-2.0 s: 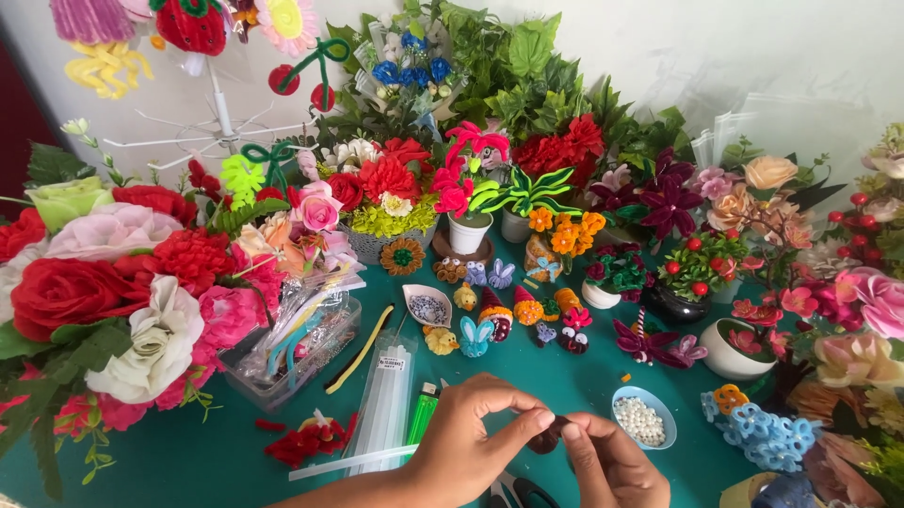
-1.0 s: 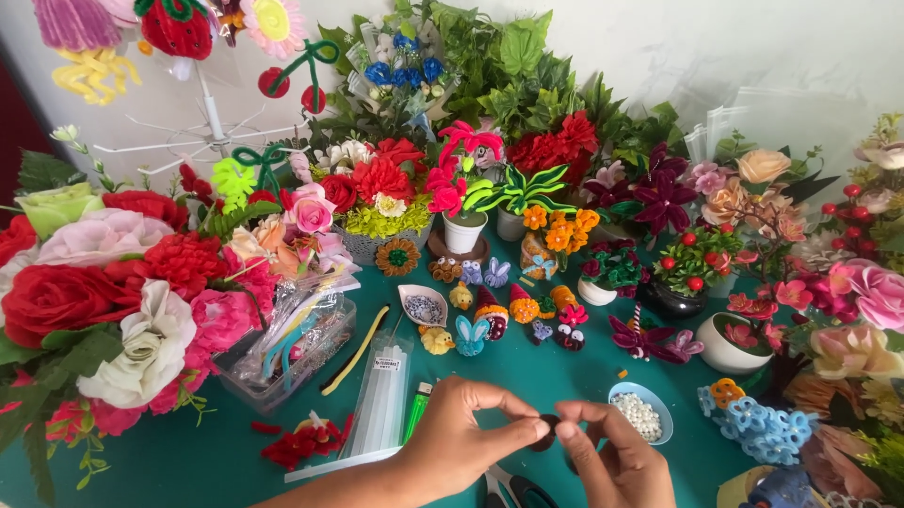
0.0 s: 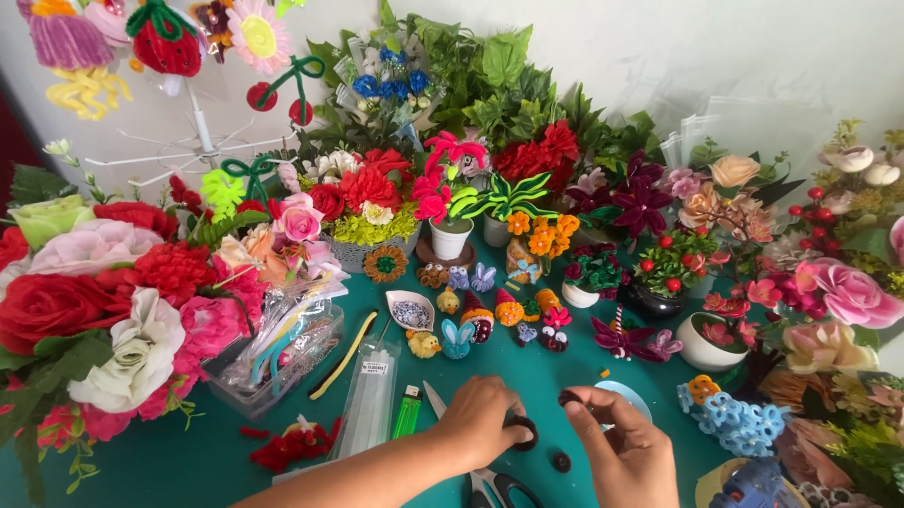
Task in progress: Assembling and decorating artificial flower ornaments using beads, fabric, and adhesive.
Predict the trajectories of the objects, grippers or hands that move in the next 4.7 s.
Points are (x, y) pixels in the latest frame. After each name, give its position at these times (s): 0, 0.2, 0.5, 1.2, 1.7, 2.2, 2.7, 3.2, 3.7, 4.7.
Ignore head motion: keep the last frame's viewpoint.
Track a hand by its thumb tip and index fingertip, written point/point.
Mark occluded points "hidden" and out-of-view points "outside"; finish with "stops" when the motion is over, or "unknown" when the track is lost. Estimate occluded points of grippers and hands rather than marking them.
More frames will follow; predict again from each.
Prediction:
small dark brown pipe-cleaner coil: (569, 399) (570, 397) (568, 396) (549, 407) (547, 410) (545, 412) (549, 414) (550, 409) stops
large dark brown pipe-cleaner coil: (521, 433) (524, 421) (523, 406) (523, 417) stops
left hand: (531, 434)/(520, 418) (533, 424)/(527, 409) (526, 408)/(532, 386) (529, 424)/(535, 391) (528, 424)/(537, 386) (530, 429)/(536, 398) (525, 426)/(536, 405) (519, 412)/(534, 395) stops
right hand: (572, 405)/(565, 397) (574, 402)/(569, 392) (574, 400)/(567, 390) (562, 412)/(554, 394) (555, 419)/(552, 397) (551, 417)/(546, 401) (554, 423)/(549, 401) (556, 418)/(552, 402) (558, 417)/(554, 400) (559, 416)/(561, 394)

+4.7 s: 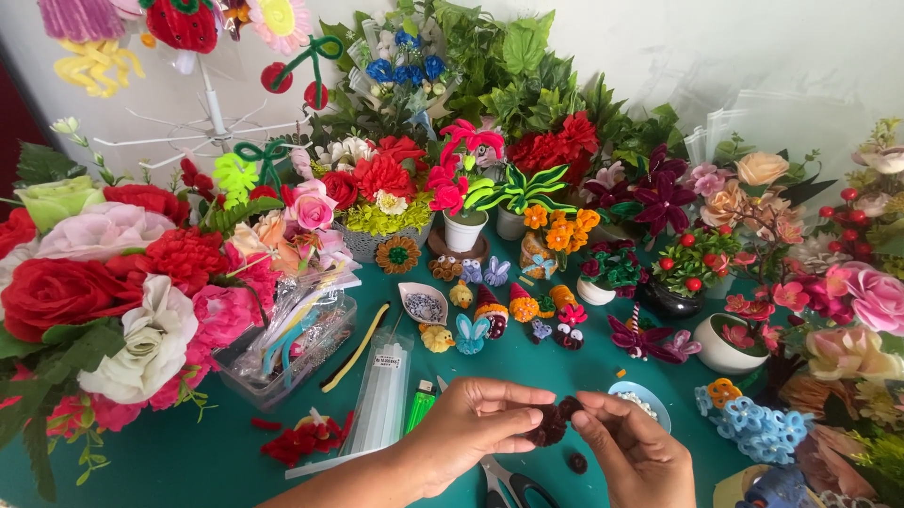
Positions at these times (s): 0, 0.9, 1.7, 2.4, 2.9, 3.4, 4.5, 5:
small dark brown pipe-cleaner coil: (569, 409) (567, 412) (538, 448) stops
small dark brown pipe-cleaner coil: (576, 463) (576, 463) (570, 459) (566, 457) (550, 424) (545, 432) (547, 407) (550, 406)
large dark brown pipe-cleaner coil: (547, 425) (545, 424) (526, 401) (531, 408) (541, 445) (540, 450) (535, 412) (540, 413)
left hand: (538, 414)/(552, 396) (542, 421)/(554, 396) (522, 398)/(534, 374) (527, 405)/(537, 370) (549, 451)/(552, 372) (548, 458)/(554, 371) (535, 403)/(546, 386) (537, 408)/(548, 388)
right hand: (577, 421)/(580, 398) (575, 420)/(573, 399) (544, 449)/(538, 439) (572, 459)/(572, 456) (559, 426)/(554, 414) (551, 432)/(542, 420) (551, 423)/(551, 398) (550, 425)/(552, 397)

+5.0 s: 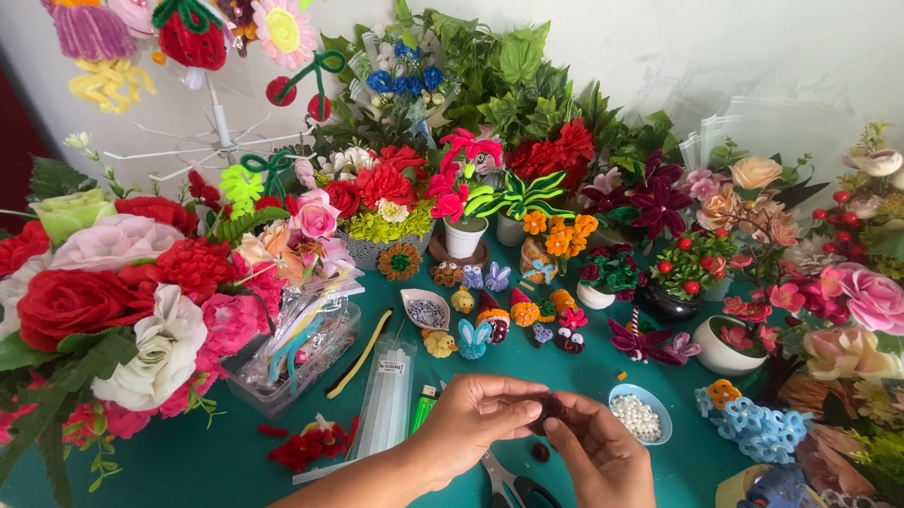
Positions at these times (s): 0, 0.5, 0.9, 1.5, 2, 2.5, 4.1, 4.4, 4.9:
small dark brown pipe-cleaner coil: (551, 406) (553, 405) (556, 405) (554, 411) (561, 436) (560, 450) hidden hidden hidden
large dark brown pipe-cleaner coil: (541, 413) (541, 409) (544, 408) (542, 415) (549, 418) (520, 434) hidden hidden hidden
white pipe cleaner: hidden hidden hidden hidden hidden hidden (325, 302) (338, 305) (329, 259)
left hand: (538, 408)/(548, 388) (535, 404)/(541, 381) (536, 402)/(543, 382) (538, 409)/(546, 381) (527, 397)/(526, 361) (520, 410)/(529, 403) unknown
right hand: (551, 425)/(552, 398) (558, 420)/(557, 393) (557, 419)/(559, 390) (553, 423)/(560, 389) (560, 425)/(560, 404) (576, 460)/(553, 451) (379, 300)/(371, 291) (367, 299)/(365, 290) (385, 256)/(384, 246)

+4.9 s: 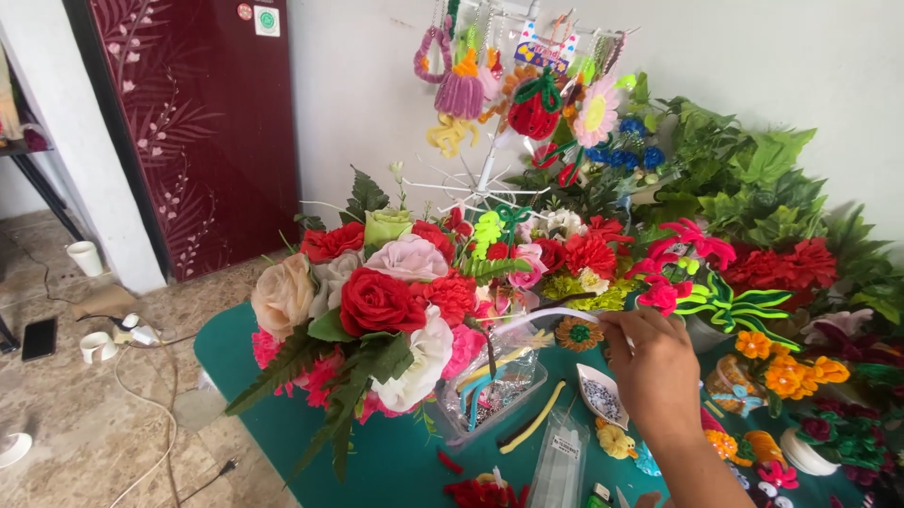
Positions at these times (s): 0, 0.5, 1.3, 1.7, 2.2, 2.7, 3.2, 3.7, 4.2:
white pipe cleaner: (545, 313) (594, 338) (661, 378) (704, 458) outside outside outside outside outside
clear plastic bag of pipe cleaners: (490, 353) (490, 353) (463, 373) (456, 376) (496, 368) stops
right hand: (604, 330)/(604, 319) (665, 360)/(660, 347) (745, 430)/(744, 415) outside outside outside outside outside outside

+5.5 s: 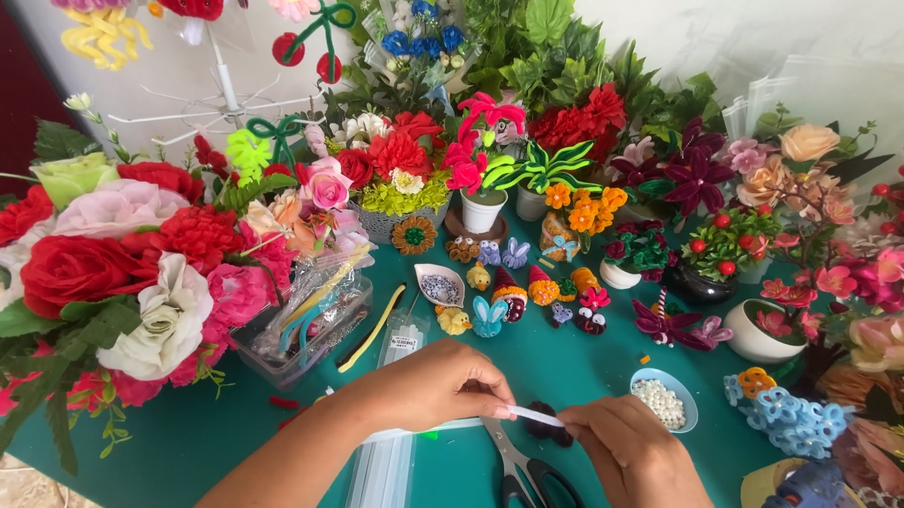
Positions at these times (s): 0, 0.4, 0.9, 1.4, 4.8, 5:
white pipe cleaner: (535, 415) (538, 423) (530, 420) (537, 413) (528, 324) (540, 403)
black-handled scissors: (513, 459) (513, 459) (513, 459) (513, 459) (645, 347) (729, 381)
left hand: (510, 414)/(514, 420) (508, 408)/(517, 413) (490, 413)/(497, 419) (492, 416)/(498, 421) (504, 360)/(529, 345) (514, 422)/(538, 412)
right hand: (575, 429)/(561, 413) (583, 439)/(568, 422) (587, 429)/(574, 417) (592, 420)/(581, 409) (597, 401)/(603, 394) (614, 386)/(640, 391)

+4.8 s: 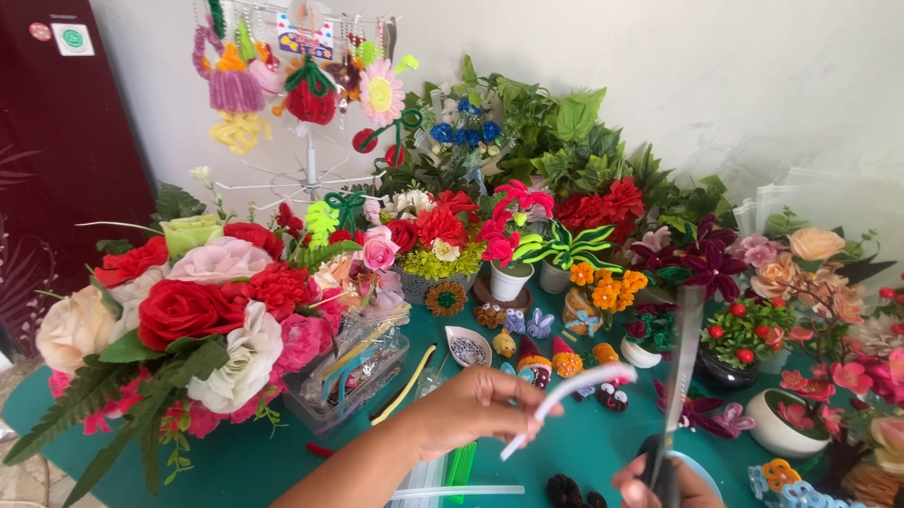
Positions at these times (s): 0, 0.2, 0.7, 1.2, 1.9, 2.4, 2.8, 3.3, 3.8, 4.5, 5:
white pipe cleaner: (561, 391) (568, 471) (533, 354) (543, 371) (602, 466) (585, 501) (567, 497) (575, 480) (557, 490) (590, 476) (587, 472)
black-handled scissors: (670, 423) (751, 462) (649, 454) outside outside stops
left hand: (537, 423)/(560, 412) (546, 486)/(568, 478) (524, 382)/(529, 381) (538, 392)/(547, 383) (567, 485)/(577, 482) (596, 493)/(600, 481) (595, 488)/(598, 486) (585, 475)/(588, 482) (591, 472)/(595, 477) (584, 478)/(587, 481) (582, 474)/(582, 482)
right hand: (622, 477)/(627, 470) (639, 461)/(665, 469) (620, 482)/(627, 479) (587, 507)/(574, 494) (640, 470)/(643, 460) (613, 482)/(617, 460) (610, 472)/(606, 476) (611, 478)/(608, 466) (607, 466)/(588, 461) (600, 479)/(607, 476) (591, 481)/(590, 461)

